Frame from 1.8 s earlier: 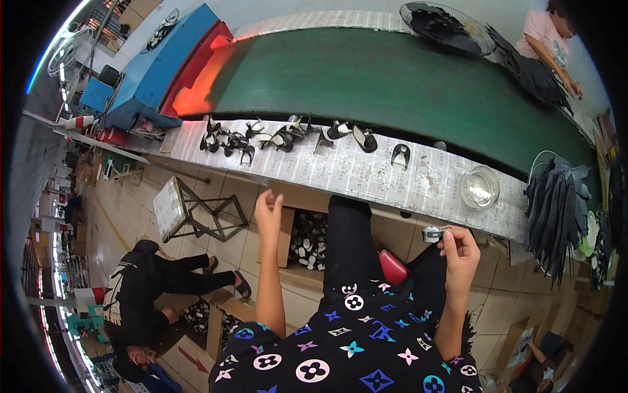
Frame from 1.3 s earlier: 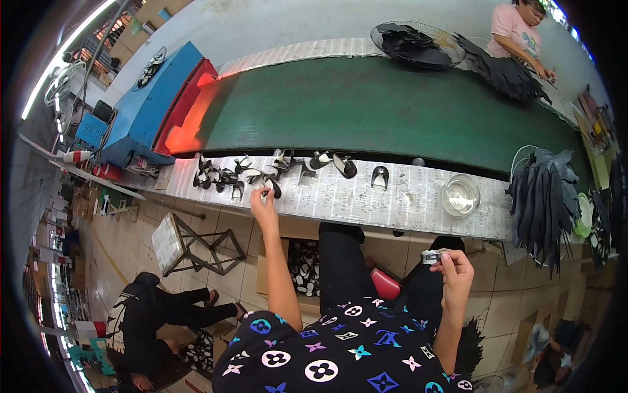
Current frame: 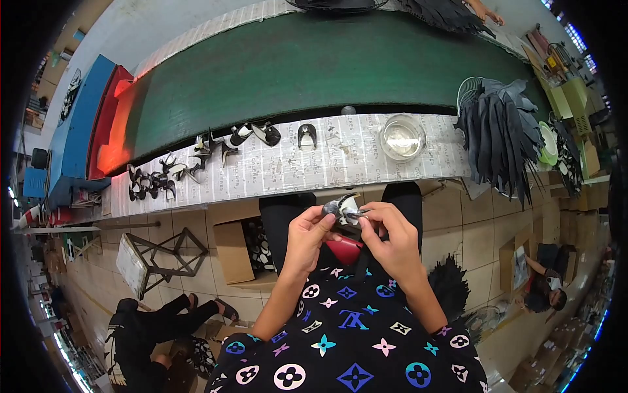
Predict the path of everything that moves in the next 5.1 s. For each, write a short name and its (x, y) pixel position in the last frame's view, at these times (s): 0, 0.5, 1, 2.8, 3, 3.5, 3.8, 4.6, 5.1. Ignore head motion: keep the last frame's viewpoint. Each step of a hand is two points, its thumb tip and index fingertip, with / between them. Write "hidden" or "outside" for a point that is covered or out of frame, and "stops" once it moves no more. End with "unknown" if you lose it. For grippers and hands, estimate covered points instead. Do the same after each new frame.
metal clip with white pad: (354, 214) (354, 212) (361, 209) (368, 207) (359, 208) (358, 207) (367, 204) (356, 217) (371, 211)
right hand: (363, 222)/(368, 216) (365, 221)/(370, 215) (375, 214)/(379, 209) (381, 211)/(386, 207) (372, 213)/(378, 208) (369, 214)/(375, 207) (378, 208)/(384, 204) (366, 224)/(372, 218) (383, 217)/(389, 212)

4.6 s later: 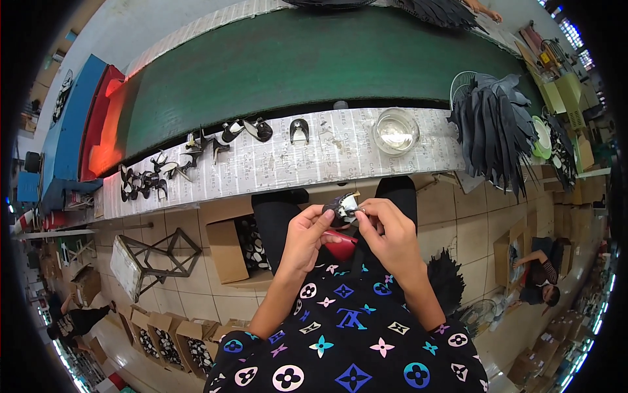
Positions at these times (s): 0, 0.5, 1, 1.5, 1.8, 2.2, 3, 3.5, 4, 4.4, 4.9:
metal clip with white pad: (351, 211) (366, 205) (384, 197) (385, 219) (383, 221) (387, 221) (376, 203) (374, 205) (367, 208) (348, 196) (347, 199)
black and white shoe heel: (341, 207) (343, 209) (339, 214) (344, 302) (334, 333) (331, 355) hidden hidden hidden hidden hidden
black and white shoe heel: (219, 146) (219, 146) (219, 146) (219, 146) (219, 146) (219, 146) (219, 146) (220, 151) (280, 188) (332, 192) (338, 196)
left hand: (329, 212)/(336, 210) (326, 209)/(336, 210) (317, 211)/(329, 213) (313, 291)/(336, 282) (301, 325)/(328, 316) (305, 348)/(327, 337) (216, 250)/(205, 246) (222, 143)/(214, 147) (264, 196)/(273, 190) (318, 197)/(320, 192) (326, 200)/(327, 197)
right hand: (362, 218)/(367, 212) (378, 211)/(385, 206) (399, 199)/(404, 196) (399, 214)/(395, 216) (394, 218)/(391, 221) (397, 218)/(394, 221) (386, 199)/(383, 203) (384, 203)/(382, 206) (381, 203)/(377, 205) (361, 202)/(365, 197) (358, 202)/(361, 199)

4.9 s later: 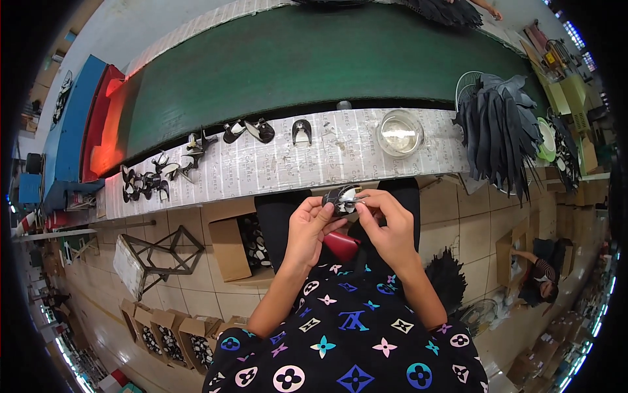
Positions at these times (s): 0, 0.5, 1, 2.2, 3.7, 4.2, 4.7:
metal clip with white pad: (349, 204) (363, 198) (353, 198) (355, 205) (375, 200) (364, 197) (350, 199)
black and white shoe heel: (341, 199) (344, 199) (340, 202) (344, 200) (345, 203) (314, 209) hidden
left hand: (328, 204)/(329, 201) (329, 205)/(331, 202) (334, 206)/(333, 204) (329, 205)/(331, 205) (327, 203)/(330, 208) (296, 212)/(299, 213) (226, 240)/(213, 237)
right hand: (361, 208)/(364, 204) (380, 198)/(380, 195) (365, 203)/(368, 198) (367, 211)/(372, 205) (386, 206)/(392, 202) (377, 200)/(382, 197) (361, 201)/(364, 197)

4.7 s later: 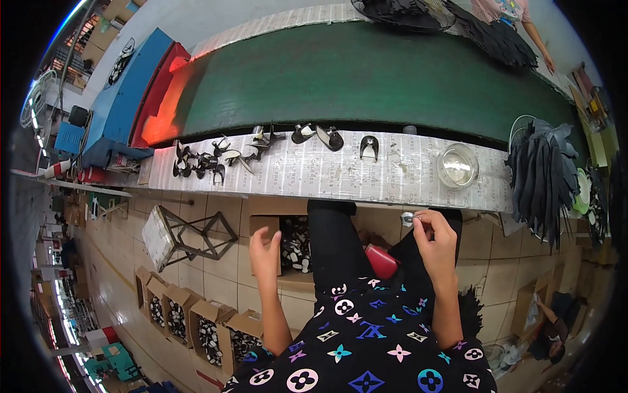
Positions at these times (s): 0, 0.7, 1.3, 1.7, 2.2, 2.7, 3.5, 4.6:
metal clip with white pad: (408, 219) (445, 232) (426, 222) (422, 225) (417, 232) (414, 230) (419, 231) (428, 232)
black and white shoe heel: (323, 136) (314, 141) (318, 164) (375, 198) (401, 225) (402, 227) stops
left hand: (275, 234)/(262, 229) (298, 151)/(298, 145) (319, 169)/(313, 163) (370, 210)/(367, 194) (391, 231)/(394, 221) stops
right hand: (418, 222)/(421, 220) (456, 236)/(457, 235) (437, 226)/(438, 224) (435, 234)/(436, 228) (426, 241)/(431, 237) (422, 239)/(426, 235) (431, 236)/(433, 233) (440, 237)/(444, 235)

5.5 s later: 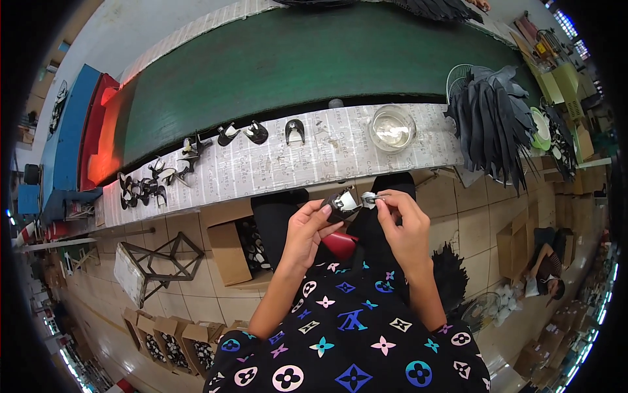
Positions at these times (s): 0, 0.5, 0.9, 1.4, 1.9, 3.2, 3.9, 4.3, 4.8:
metal clip with white pad: (369, 199) (373, 194) (349, 193) (358, 193) (355, 192) (368, 197) (356, 199) (349, 200) (340, 201)
black and white shoe heel: (341, 204) (309, 206) hidden hidden hidden hidden hidden hidden hidden
black and white shoe heel: (167, 174) (167, 174) (167, 174) (161, 173) (166, 194) (282, 197) (306, 199) (324, 200) (330, 200)
left hand: (325, 208)/(330, 203) (295, 216)/(299, 207) (226, 251)/(211, 248) (169, 178)/(164, 169) (167, 196)/(170, 188) (269, 199)/(285, 189) (297, 204)/(304, 195) (313, 203)/(318, 202) (322, 206)/(326, 201)
right hand: (380, 205)/(385, 201) (386, 196)/(389, 192) (361, 190)/(362, 190) (371, 191)/(371, 191) (367, 189)/(369, 190) (381, 197)/(382, 196) (371, 199)/(368, 194) (364, 202)/(363, 196) (352, 205)/(355, 200)

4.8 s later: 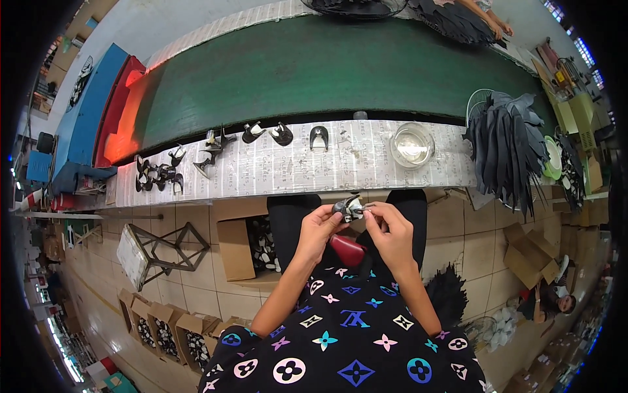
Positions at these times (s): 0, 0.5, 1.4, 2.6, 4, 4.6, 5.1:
metal clip with white pad: (357, 210) (359, 213) (366, 210) (380, 203) (393, 203) (393, 208) (397, 208)
black and white shoe heel: (347, 208) (350, 209) (353, 213) (358, 212) (350, 214) (359, 282) (357, 294)
left hand: (338, 213)/(342, 209) (341, 214)/(344, 212) (345, 217)/(347, 213) (345, 215)/(347, 213) (333, 212)/(339, 215) (329, 266)/(352, 263) (333, 282)/(349, 274)
right hand: (368, 216)/(372, 211) (371, 214)/(372, 211) (379, 212)/(381, 208) (391, 208)/(395, 203) (409, 206)/(408, 202) (410, 205)/(404, 206) (413, 206)/(408, 207)

